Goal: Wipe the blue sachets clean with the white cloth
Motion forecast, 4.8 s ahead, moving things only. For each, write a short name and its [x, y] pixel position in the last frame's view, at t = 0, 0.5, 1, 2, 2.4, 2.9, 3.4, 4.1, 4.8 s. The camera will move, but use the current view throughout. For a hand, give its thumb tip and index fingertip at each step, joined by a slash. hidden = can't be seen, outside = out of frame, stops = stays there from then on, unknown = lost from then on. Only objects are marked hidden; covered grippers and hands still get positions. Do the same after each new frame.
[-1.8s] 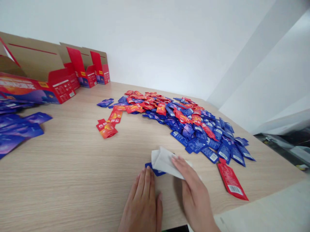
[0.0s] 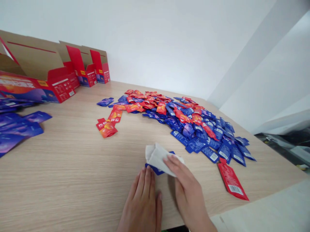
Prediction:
white cloth: [162, 159] [173, 159] [179, 156] [176, 153] [176, 154] [172, 154] [172, 156] [173, 151] [157, 158]
blue sachet: [161, 166] [161, 164] [163, 162] [162, 162] [161, 162] [160, 162] [158, 162] [160, 159] [163, 150]
right hand: [178, 178]/[164, 163] [186, 176]/[173, 162] [191, 172]/[178, 159] [187, 166]/[174, 154] [188, 169]/[174, 156] [186, 168]/[171, 157] [186, 170]/[171, 160] [185, 164]/[172, 154] [175, 170]/[158, 163]

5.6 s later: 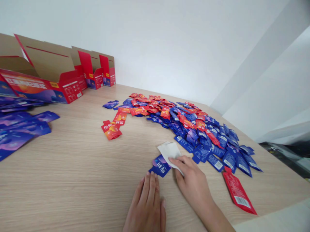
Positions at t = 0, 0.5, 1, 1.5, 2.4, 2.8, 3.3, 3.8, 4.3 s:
white cloth: [170, 155] [157, 162] [158, 161] [164, 156] [183, 156] [184, 156] [184, 157] [161, 172] [180, 167]
blue sachet: [163, 165] [168, 157] [169, 157] [160, 168] [167, 161] [166, 167] [161, 180] [150, 186] [160, 179]
left hand: [160, 200]/[158, 179] [161, 200]/[158, 179] [161, 200]/[158, 178] [161, 200]/[158, 179] [156, 173]/[160, 164] [152, 167]/[157, 168] [148, 203]/[150, 181] [149, 212]/[152, 189] [144, 209]/[144, 184]
right hand: [179, 168]/[168, 161] [171, 174]/[158, 169] [171, 173]/[159, 168] [174, 169]/[162, 163] [188, 160]/[184, 155] [188, 160]/[184, 155] [189, 162]/[186, 157] [168, 194]/[152, 176] [193, 190]/[181, 170]

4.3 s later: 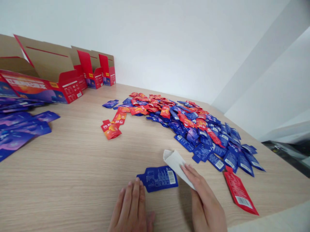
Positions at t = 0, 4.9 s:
right hand: [192, 190]/[181, 170] [191, 190]/[174, 169]

